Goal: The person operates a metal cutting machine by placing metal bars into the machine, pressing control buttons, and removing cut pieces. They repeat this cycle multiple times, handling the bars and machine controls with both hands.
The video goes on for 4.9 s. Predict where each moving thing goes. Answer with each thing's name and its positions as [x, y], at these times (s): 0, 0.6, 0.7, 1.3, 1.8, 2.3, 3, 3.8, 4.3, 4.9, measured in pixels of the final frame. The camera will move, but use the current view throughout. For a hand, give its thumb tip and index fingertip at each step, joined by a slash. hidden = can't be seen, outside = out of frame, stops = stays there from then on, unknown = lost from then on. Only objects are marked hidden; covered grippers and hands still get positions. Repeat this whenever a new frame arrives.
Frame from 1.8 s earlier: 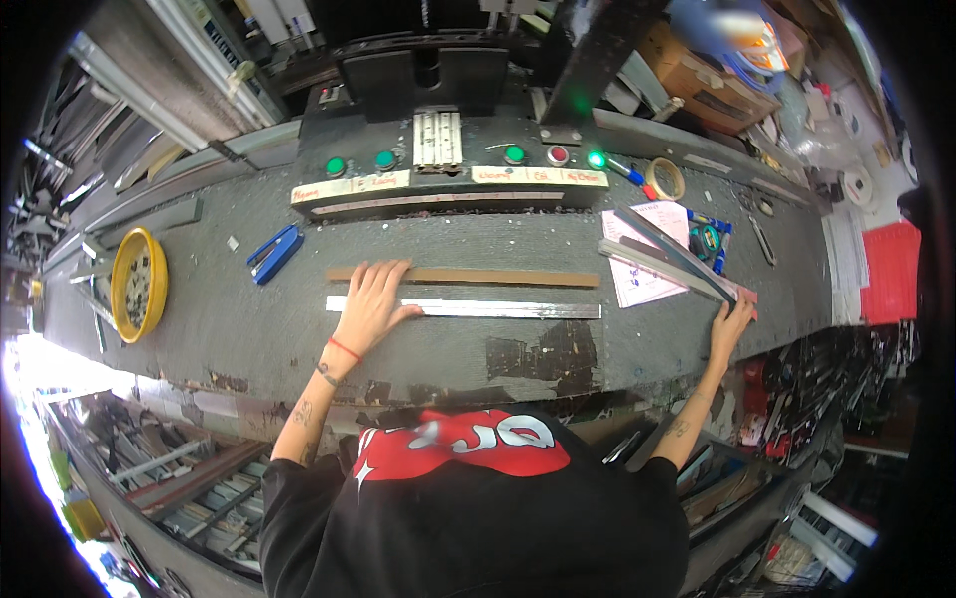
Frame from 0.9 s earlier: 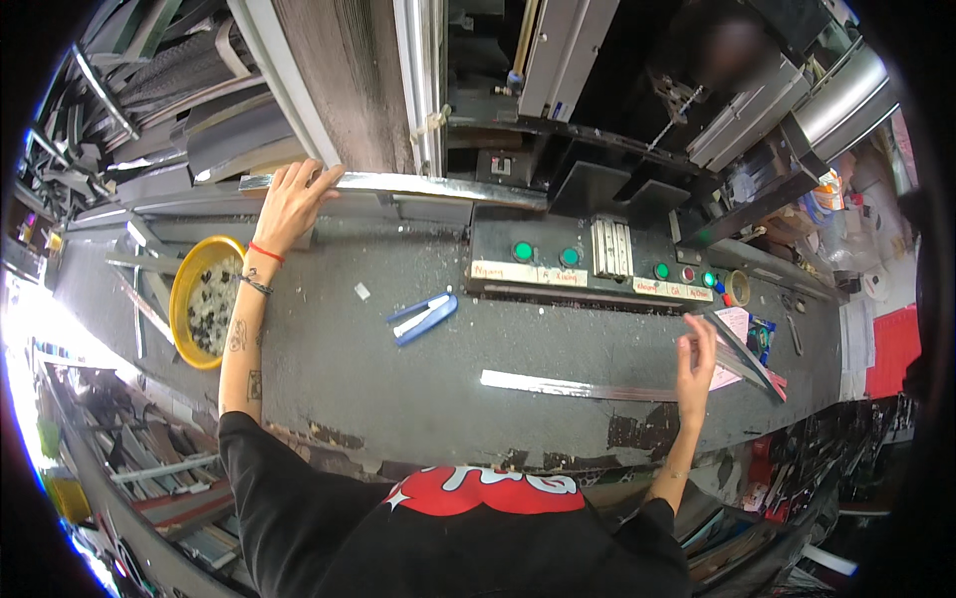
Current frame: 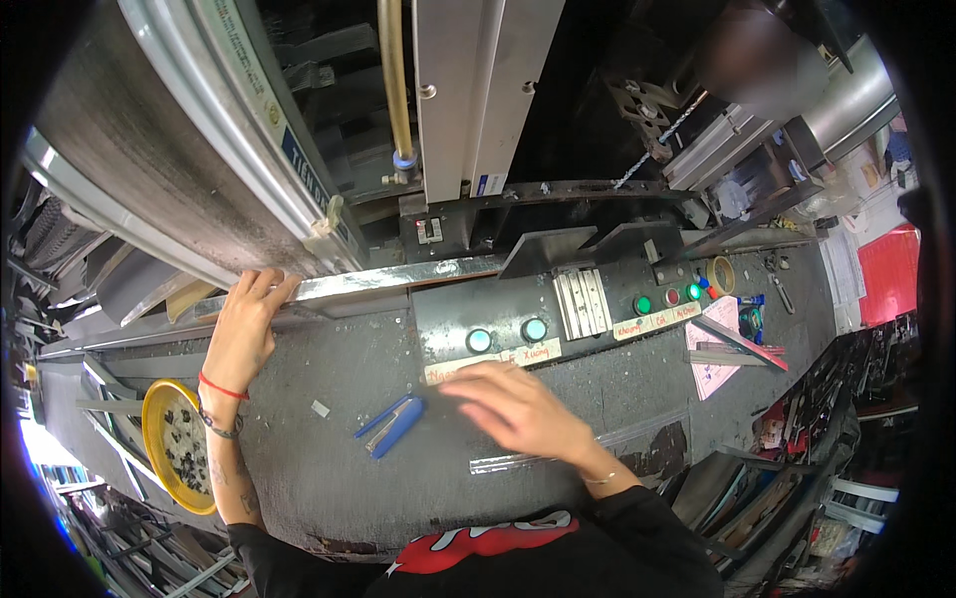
brown metal bar: [351, 283] [468, 264] [471, 265] [458, 264] [455, 265] [442, 268] [426, 264] [460, 268] [445, 258] [446, 263]
left hand: [268, 313]/[291, 280] [421, 284]/[427, 259] [424, 285]/[425, 260] [414, 277]/[417, 257] [409, 276]/[412, 256] [390, 291]/[389, 259] [387, 279]/[382, 254] [411, 425]/[411, 417] [397, 269]/[388, 246] [396, 280]/[388, 255]
right hand: [467, 412]/[452, 386] [453, 376]/[445, 348] [452, 377]/[447, 348] [456, 363]/[463, 347] [453, 363]/[459, 350] [451, 354]/[456, 349] [440, 348]/[455, 344] [498, 355]/[503, 327] [466, 350]/[468, 331] [458, 346]/[464, 336]

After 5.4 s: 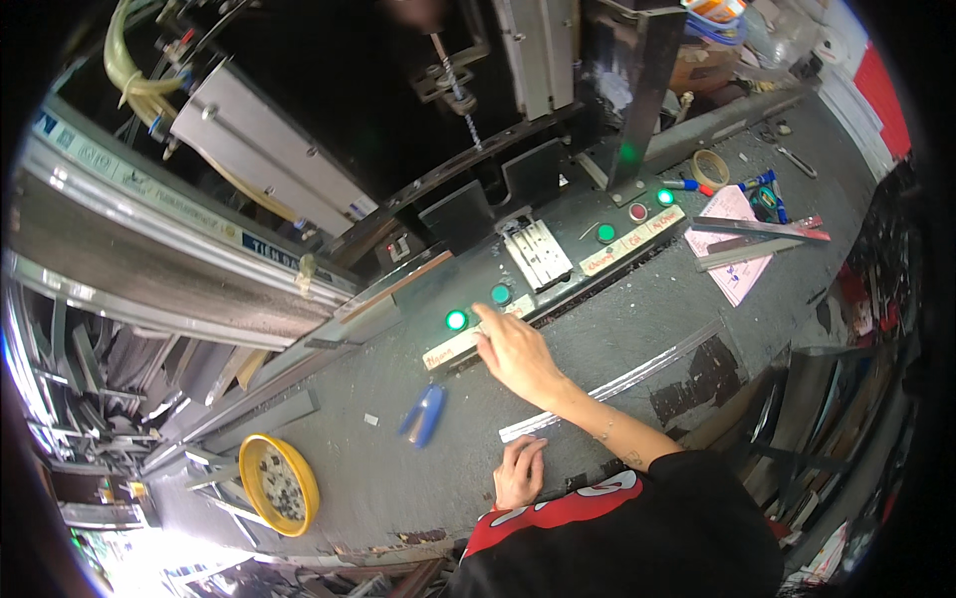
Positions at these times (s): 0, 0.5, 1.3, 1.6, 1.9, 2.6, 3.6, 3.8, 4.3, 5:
left hand: [535, 451]/[538, 439] [402, 312]/[387, 294] [387, 290]/[373, 277] [477, 430]/[481, 419] [465, 495]/[458, 483] [373, 496]/[364, 489] stops
right hand: [477, 335]/[480, 307] [466, 341]/[461, 322] [454, 329]/[454, 317] [483, 336]/[488, 303] [484, 319]/[496, 300] [487, 329]/[493, 290] [515, 333]/[516, 296] [600, 256]/[601, 232] [593, 235]/[603, 234] [595, 229]/[604, 226]

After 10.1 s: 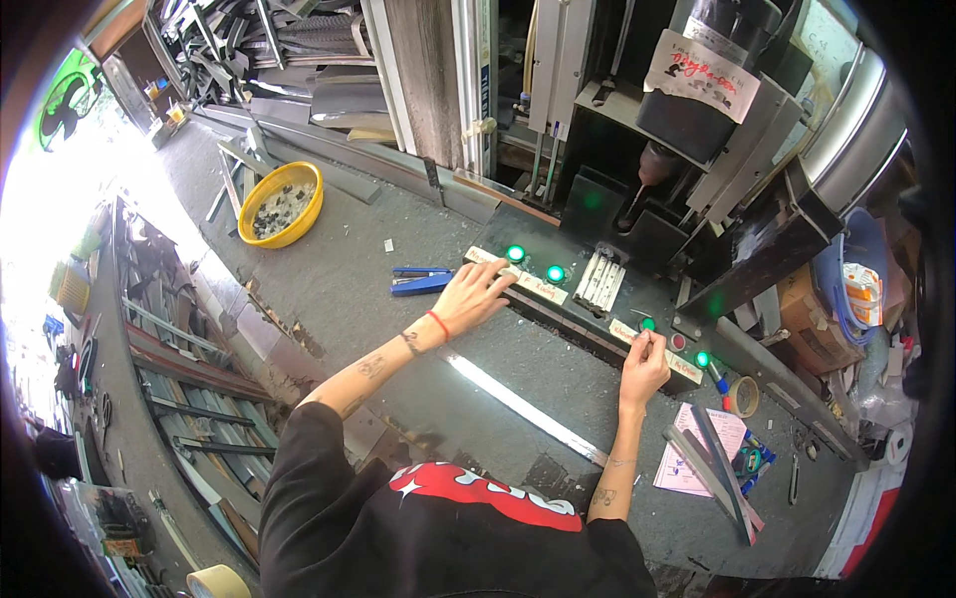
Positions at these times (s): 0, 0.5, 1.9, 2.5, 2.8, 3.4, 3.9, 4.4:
brown metal bar: [535, 212] [535, 212] [620, 256] [636, 267] [658, 274] [638, 286] [629, 283] [653, 303]
left hand: [501, 303]/[510, 275] [527, 306]/[545, 272] [543, 226]/[540, 215] [546, 219]/[544, 225] [559, 213]/[561, 232] [521, 295]/[525, 278] [523, 293]/[525, 281] [519, 300]/[522, 287]
right hand: [643, 334]/[644, 334] [642, 335]/[643, 336] [718, 375]/[715, 372] [740, 357]/[755, 343] [750, 364]/[758, 348] [760, 368]/[768, 352] [754, 363]/[761, 347] [772, 381]/[783, 370]

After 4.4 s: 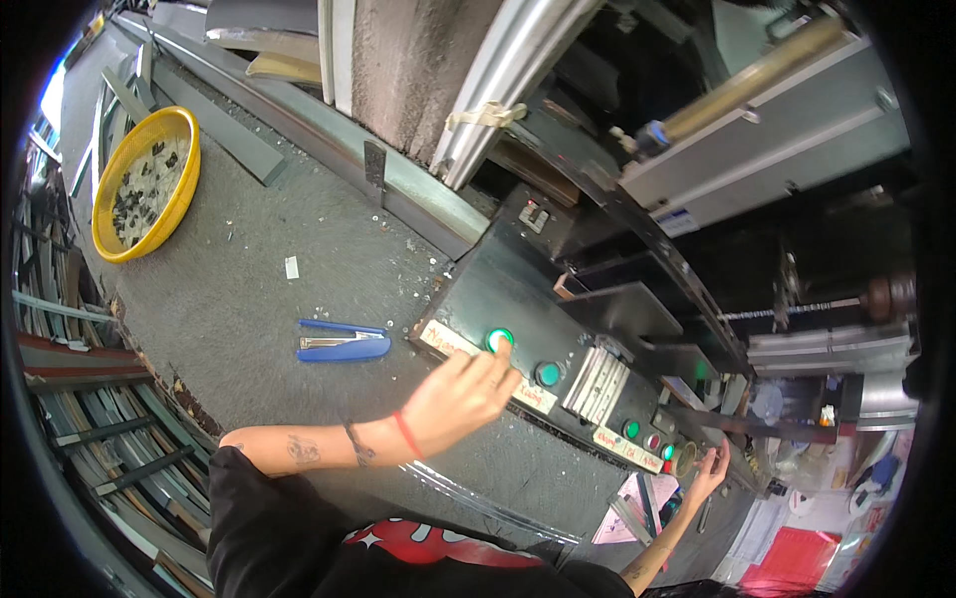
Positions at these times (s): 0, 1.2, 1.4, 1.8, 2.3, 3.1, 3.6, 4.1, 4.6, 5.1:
left hand: [487, 387]/[495, 372] [280, 422]/[278, 407] [283, 422]/[280, 406] [282, 422]/[281, 410] [284, 422]/[284, 411] [261, 408]/[266, 405] [261, 405]/[266, 401] [270, 412]/[276, 409] [280, 420]/[286, 414] [478, 377]/[507, 342]
right hand: [712, 449]/[724, 438] [611, 414]/[616, 415] [610, 416]/[619, 415] [607, 417]/[614, 413] [610, 416]/[615, 412] [605, 407]/[613, 408] [607, 408]/[613, 411] [613, 413]/[616, 410] stops

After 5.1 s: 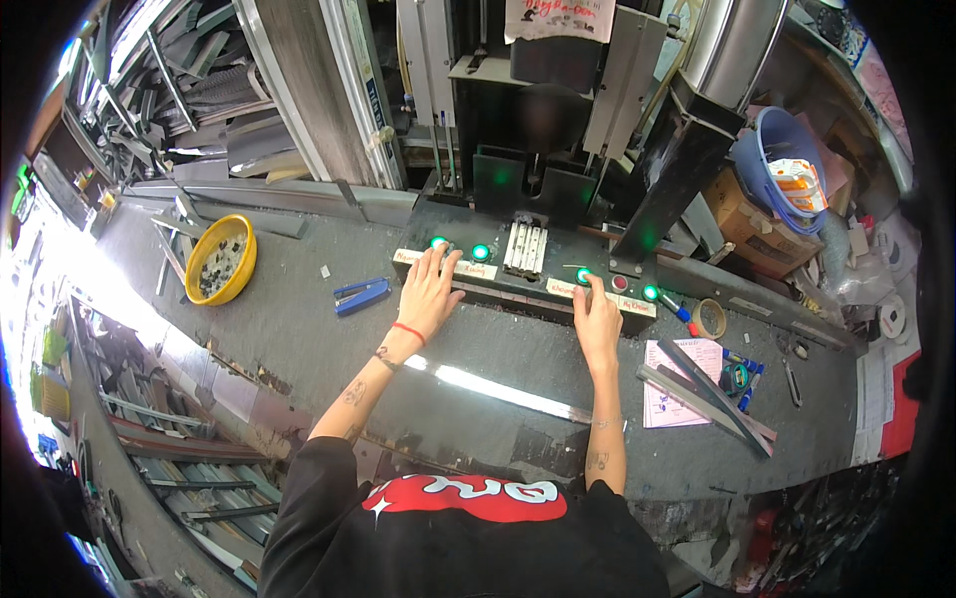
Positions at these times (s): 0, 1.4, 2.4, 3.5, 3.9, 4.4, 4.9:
brown metal bar: [597, 230] [597, 230] [612, 237] [745, 408] [743, 398] [751, 399] [751, 399]
shiny silver metal bar: [508, 395] [508, 395] [508, 395] [327, 195] [391, 186] [459, 215] [445, 210]
left hand: [457, 294]/[454, 253] [456, 287]/[452, 249] [500, 323]/[504, 295] [284, 200]/[292, 180] [375, 190]/[385, 171] [447, 218]/[449, 206] [433, 213]/[437, 201]
right hand: [579, 288]/[586, 278] [578, 288]/[586, 280] [664, 261]/[669, 244] [764, 455]/[780, 444] [740, 438]/[756, 418] [594, 352]/[603, 331] [545, 335]/[551, 315]

